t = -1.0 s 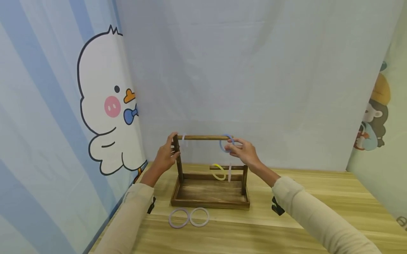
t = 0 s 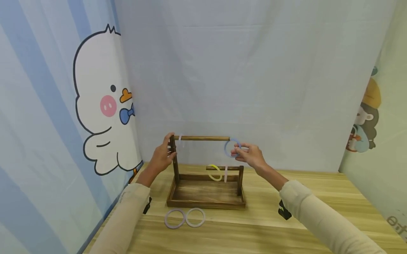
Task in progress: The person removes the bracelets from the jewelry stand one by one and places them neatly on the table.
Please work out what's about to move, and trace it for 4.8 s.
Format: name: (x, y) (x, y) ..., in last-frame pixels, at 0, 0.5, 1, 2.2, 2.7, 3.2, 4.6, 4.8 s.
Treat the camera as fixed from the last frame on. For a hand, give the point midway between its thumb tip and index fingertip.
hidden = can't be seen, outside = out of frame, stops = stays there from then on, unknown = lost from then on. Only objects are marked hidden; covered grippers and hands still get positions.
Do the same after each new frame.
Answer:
blue bracelet: (233, 148) (229, 154) (226, 160) (215, 191) (214, 203) (214, 211) (216, 218) (217, 217)
right hand: (231, 146) (229, 151) (227, 156) (216, 185) (214, 196) (213, 204) (220, 205) (221, 205)

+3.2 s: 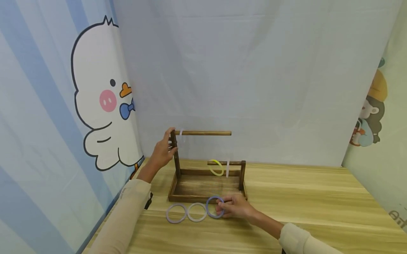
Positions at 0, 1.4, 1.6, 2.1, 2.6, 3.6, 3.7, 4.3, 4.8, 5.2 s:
blue bracelet: (216, 207) (218, 213) (219, 212) (217, 215) stops
right hand: (215, 200) (222, 201) (223, 201) (223, 200) (220, 196) (201, 177) (199, 175) (193, 166) (185, 157) (182, 147)

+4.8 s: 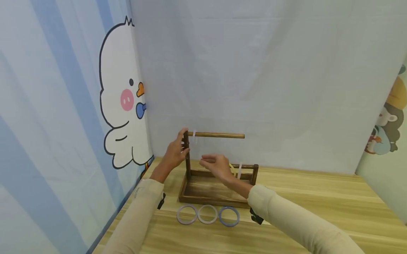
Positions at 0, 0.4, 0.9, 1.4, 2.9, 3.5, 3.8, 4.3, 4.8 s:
pale lavender bracelet: (194, 138) (194, 138) (194, 138) (195, 139) (209, 142) (220, 142) (226, 144) (234, 145) (241, 145)
right hand: (198, 157) (196, 148) (192, 142) (190, 140) (210, 141) (220, 142) (226, 143) (234, 143) (243, 143)

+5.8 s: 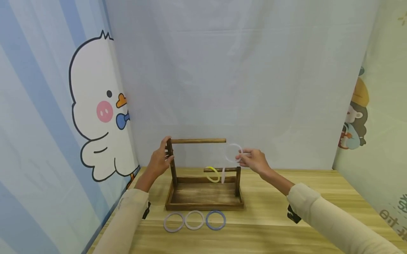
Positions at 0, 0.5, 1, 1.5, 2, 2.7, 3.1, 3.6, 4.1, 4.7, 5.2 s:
pale lavender bracelet: (233, 152) (233, 166) (233, 182) (234, 203) (236, 215) (235, 219) stops
right hand: (235, 152) (235, 163) (236, 178) (237, 196) (238, 208) (238, 210) (239, 210) (238, 209) (235, 203) (223, 191) (215, 184)

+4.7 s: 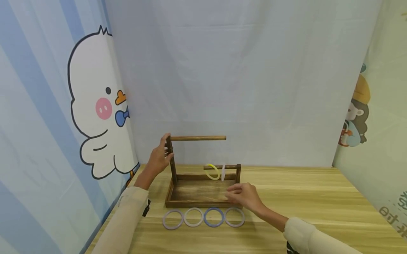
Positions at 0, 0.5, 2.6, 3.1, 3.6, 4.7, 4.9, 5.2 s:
yellow bracelet: (212, 172) (212, 172) hidden (209, 171) (203, 176) (192, 201) (192, 204) (191, 213)
right hand: (223, 189) (215, 181) unknown

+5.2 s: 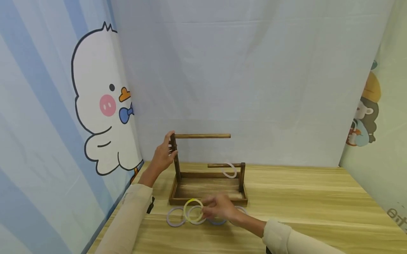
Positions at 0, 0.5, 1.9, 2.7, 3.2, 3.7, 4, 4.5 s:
yellow bracelet: (194, 211) (191, 224) (187, 234) stops
right hand: (199, 202) (196, 212) (195, 223) (194, 219) (202, 207) (213, 197) (217, 192) (225, 187)

